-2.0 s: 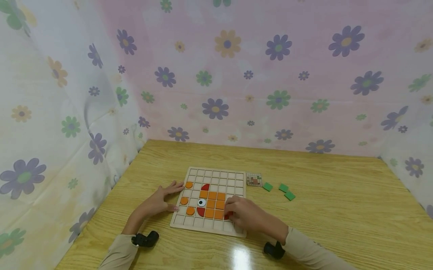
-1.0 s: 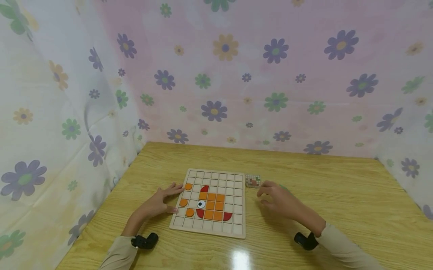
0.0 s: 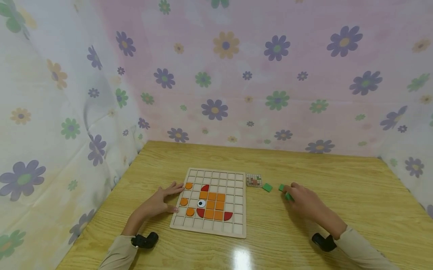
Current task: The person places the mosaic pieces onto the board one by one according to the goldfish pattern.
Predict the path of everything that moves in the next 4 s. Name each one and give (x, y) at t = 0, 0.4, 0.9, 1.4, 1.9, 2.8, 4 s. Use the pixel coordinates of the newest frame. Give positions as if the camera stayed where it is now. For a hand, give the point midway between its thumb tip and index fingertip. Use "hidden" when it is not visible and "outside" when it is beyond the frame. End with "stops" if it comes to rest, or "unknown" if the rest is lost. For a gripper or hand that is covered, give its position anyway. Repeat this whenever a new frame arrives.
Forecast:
green square tile: (289, 197) (284, 197) (267, 191) (251, 187) (239, 184) (231, 183) (231, 183)
right hand: (289, 199) (285, 198) (268, 193) (254, 189) (241, 185) (232, 185) (258, 187)

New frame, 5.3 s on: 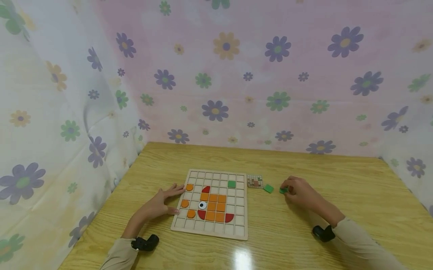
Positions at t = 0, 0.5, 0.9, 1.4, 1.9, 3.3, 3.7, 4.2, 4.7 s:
green square tile: (284, 191) (276, 190) (265, 190) (250, 189) (238, 192) (231, 192) stops
right hand: (287, 193) (281, 192) (269, 192) (254, 191) (241, 193) (234, 195) (234, 194) (239, 195) (251, 194)

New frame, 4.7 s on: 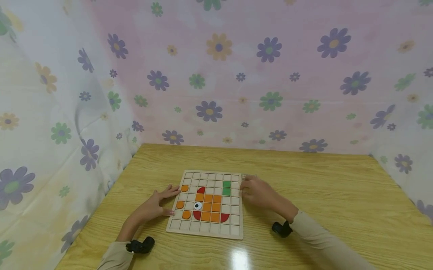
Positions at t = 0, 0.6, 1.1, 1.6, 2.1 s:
right hand: (245, 193) (259, 192) (268, 191) stops

